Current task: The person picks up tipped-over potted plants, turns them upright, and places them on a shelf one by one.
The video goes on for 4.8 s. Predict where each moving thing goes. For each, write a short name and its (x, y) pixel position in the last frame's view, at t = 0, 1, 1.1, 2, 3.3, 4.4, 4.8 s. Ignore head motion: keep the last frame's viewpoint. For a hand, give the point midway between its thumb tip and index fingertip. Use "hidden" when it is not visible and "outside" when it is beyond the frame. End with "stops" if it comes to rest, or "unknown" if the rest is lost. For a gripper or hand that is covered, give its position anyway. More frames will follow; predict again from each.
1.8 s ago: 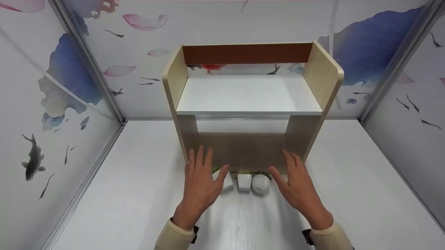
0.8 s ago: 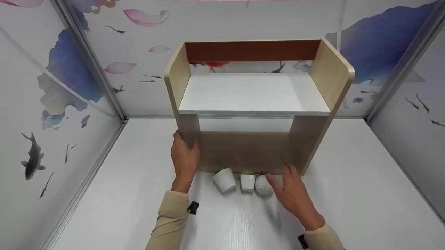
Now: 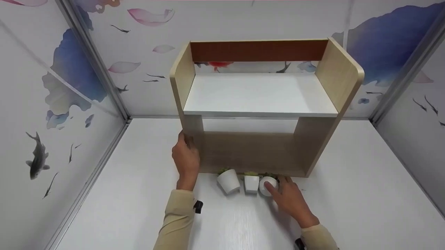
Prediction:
dark green succulent in round white pot: (268, 185) (275, 182) (276, 183) (282, 189) (282, 190) (289, 177) (303, 157)
right hand: (274, 178) (278, 179) (279, 180) (286, 189) (285, 188) (289, 175) (303, 156)

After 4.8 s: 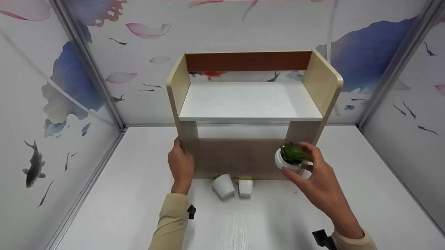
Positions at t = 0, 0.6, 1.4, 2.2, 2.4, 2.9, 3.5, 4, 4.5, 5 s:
dark green succulent in round white pot: (291, 158) (310, 119) (306, 80) (294, 97) stops
right hand: (292, 157) (313, 120) (307, 81) (297, 95) (296, 97) (297, 98) (296, 98) (296, 100) (307, 95) (293, 107)

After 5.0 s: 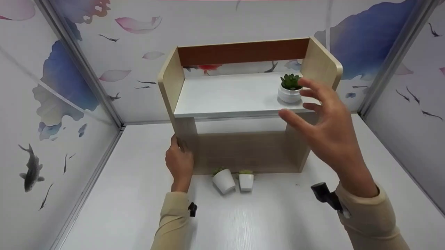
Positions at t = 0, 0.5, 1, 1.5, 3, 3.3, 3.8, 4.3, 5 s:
yellow-green succulent in square white pot: (246, 181) (246, 181) (246, 181) (246, 181) (249, 181) (251, 181) (252, 185) (253, 188) (252, 192)
right hand: (291, 98) (261, 131) (255, 145) (254, 160) (253, 176) (255, 176) (255, 180) (255, 186) (255, 190)

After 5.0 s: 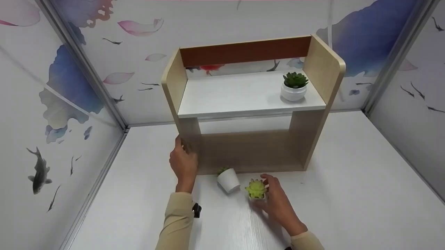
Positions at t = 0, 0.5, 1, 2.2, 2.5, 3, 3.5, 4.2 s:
yellow-green succulent in square white pot: (257, 191) (256, 192) (254, 193) (267, 145) (268, 118) (266, 83) (261, 73) (255, 88)
right hand: (260, 189) (257, 192) (257, 193) (271, 147) (272, 122) (269, 86) (263, 75) (259, 90)

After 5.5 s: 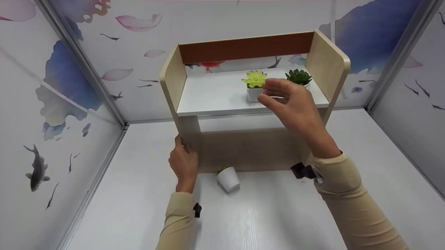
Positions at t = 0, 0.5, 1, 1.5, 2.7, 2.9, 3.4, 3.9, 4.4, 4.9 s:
green succulent in tapered white pot: (228, 178) (228, 178) (228, 178) (228, 178) (222, 174) (222, 178) (227, 186) (226, 187) (225, 188) (219, 189)
right hand: (263, 92) (237, 126) (232, 149) (231, 166) (227, 172) (227, 178) (231, 183) (230, 186) (231, 184) (220, 189)

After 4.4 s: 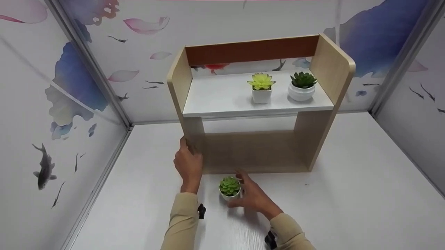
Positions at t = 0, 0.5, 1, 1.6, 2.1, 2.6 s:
green succulent in tapered white pot: (229, 189) (223, 191) (221, 150) (217, 93) (210, 64) (215, 87)
right hand: (235, 185) (224, 190) (223, 152) (220, 96) (213, 68) (218, 88)

